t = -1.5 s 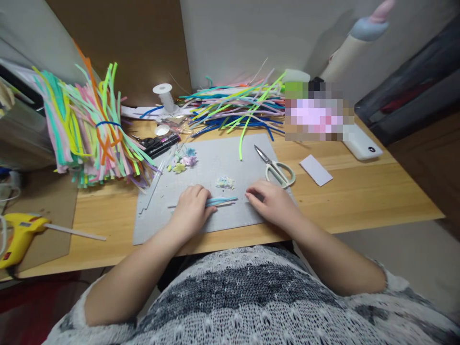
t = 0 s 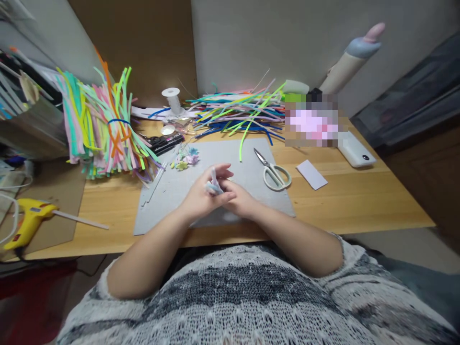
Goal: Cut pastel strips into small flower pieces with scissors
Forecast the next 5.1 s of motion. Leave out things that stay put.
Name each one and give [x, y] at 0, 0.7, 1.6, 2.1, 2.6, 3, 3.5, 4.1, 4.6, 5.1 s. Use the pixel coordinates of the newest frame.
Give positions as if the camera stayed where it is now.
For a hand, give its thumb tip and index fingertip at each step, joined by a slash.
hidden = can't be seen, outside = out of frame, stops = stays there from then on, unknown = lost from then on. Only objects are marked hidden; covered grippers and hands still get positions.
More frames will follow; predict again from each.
bunch of short pastel pipe cleaner strips: [214, 183] [220, 183] [203, 170] [208, 174] [212, 177] [216, 176] [215, 175] [209, 175] [210, 179] [212, 181]
left hand: [236, 197]/[231, 168] [232, 200]/[231, 183] [212, 175]/[219, 177] [217, 178]/[219, 178] [217, 183]/[217, 180] [215, 185]/[220, 183] [214, 188]/[213, 190] [212, 184]/[212, 181] [217, 184]/[214, 183] [219, 188]/[216, 183]
right hand: [209, 199]/[207, 193] [210, 200]/[208, 200] [214, 191]/[209, 183] [214, 191]/[215, 197] [214, 191]/[217, 190] [218, 190]/[220, 192] [215, 194]/[216, 195] [215, 193]/[217, 197] [211, 198]/[215, 202] [211, 198]/[212, 201]

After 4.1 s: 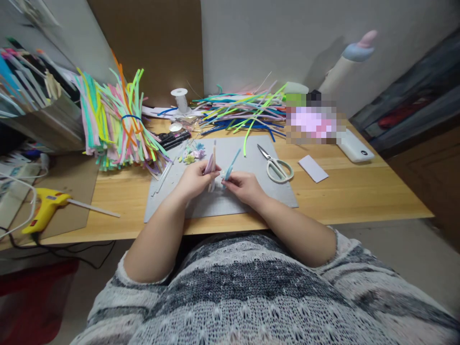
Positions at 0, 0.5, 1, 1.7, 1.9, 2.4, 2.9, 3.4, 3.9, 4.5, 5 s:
bunch of short pastel pipe cleaner strips: [215, 169] [216, 172] [217, 174] [218, 180] [218, 180] [217, 182] [216, 181] [217, 180] [222, 175] [224, 175] [226, 176]
left hand: [220, 173]/[219, 171] [224, 173]/[221, 173] [227, 177]/[224, 173] [229, 181]/[221, 180] [230, 182]/[221, 182] [227, 184]/[220, 184] [226, 182]/[221, 183] [228, 182]/[222, 183] [230, 182]/[224, 183] [226, 185]/[224, 186] [227, 186]/[226, 185]
right hand: [222, 183]/[223, 187] [218, 187]/[222, 191] [218, 187]/[219, 191] [220, 189]/[219, 190] [219, 191]/[218, 193] [219, 195]/[228, 199] [221, 189]/[223, 196] [221, 189]/[228, 199] [221, 188]/[222, 192] [222, 189]/[224, 193] [223, 189]/[215, 191]

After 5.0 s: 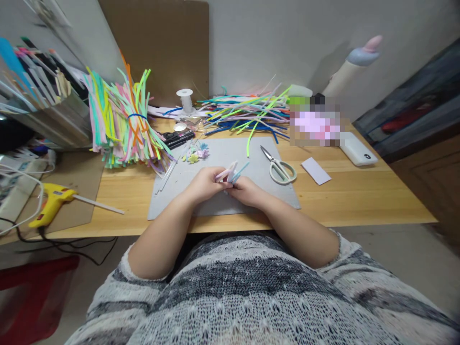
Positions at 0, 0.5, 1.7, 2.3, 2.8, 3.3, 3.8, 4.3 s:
left hand: [230, 186]/[229, 184] [230, 182]/[228, 182] [225, 173]/[227, 173] [226, 175]/[223, 179] [226, 175]/[226, 173] [230, 177]/[228, 174] [220, 171]/[219, 172] [232, 177]/[225, 179]
right hand: [226, 188]/[218, 190] [226, 190]/[218, 188] [225, 184]/[232, 191] [222, 191]/[228, 195] [224, 189]/[227, 192] [224, 189]/[227, 192] [225, 182]/[232, 186] [227, 185]/[225, 186]

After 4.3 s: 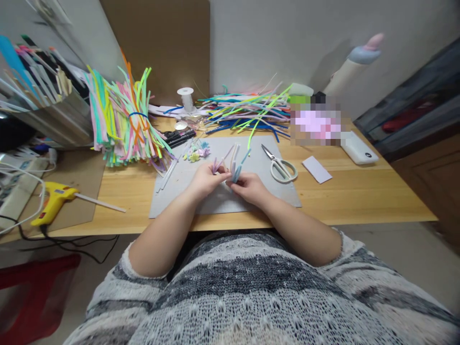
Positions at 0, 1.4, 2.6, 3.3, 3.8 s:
left hand: [234, 175]/[226, 177] [229, 168]/[229, 174] [229, 181]/[229, 179] stops

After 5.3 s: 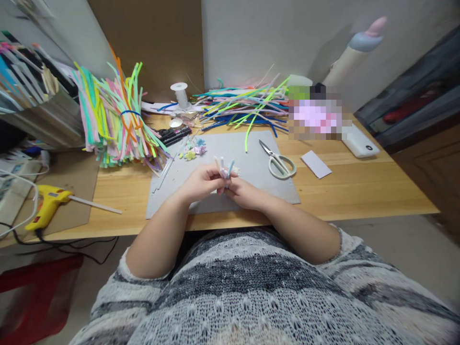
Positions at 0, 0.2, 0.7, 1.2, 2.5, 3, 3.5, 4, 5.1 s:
left hand: [231, 182]/[233, 183] [235, 181]/[226, 189] [232, 174]/[229, 179] [224, 166]/[225, 173] [222, 171]/[221, 168] [222, 176]/[222, 172] [221, 172]/[221, 171] [228, 180]/[221, 168] [224, 170]/[222, 172]

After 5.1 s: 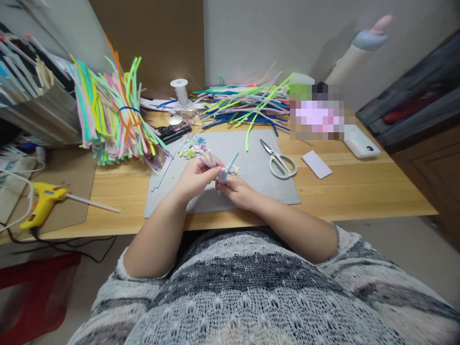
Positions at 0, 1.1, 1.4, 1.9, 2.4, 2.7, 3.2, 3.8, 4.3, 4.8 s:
bunch of short pastel pipe cleaner strips: [221, 172] [221, 172] [220, 173] [211, 162] [213, 161] [217, 166] [221, 168] [202, 164] [206, 169] [206, 167]
left hand: [225, 169]/[224, 171] [229, 174]/[227, 184] [229, 175]/[223, 189] [221, 163]/[224, 164] [222, 162]/[218, 142] [232, 170]/[228, 163] [236, 176]/[233, 179] [216, 157]/[211, 161] [210, 148]/[214, 155] [219, 155]/[221, 161]
right hand: [218, 185]/[218, 192] [236, 174]/[233, 172] [224, 177]/[219, 170] [258, 155]/[256, 149] [237, 164]/[235, 163] [231, 163]/[229, 162] [226, 172]/[225, 170] [223, 170]/[219, 176] [220, 181]/[219, 185] [228, 163]/[219, 178]

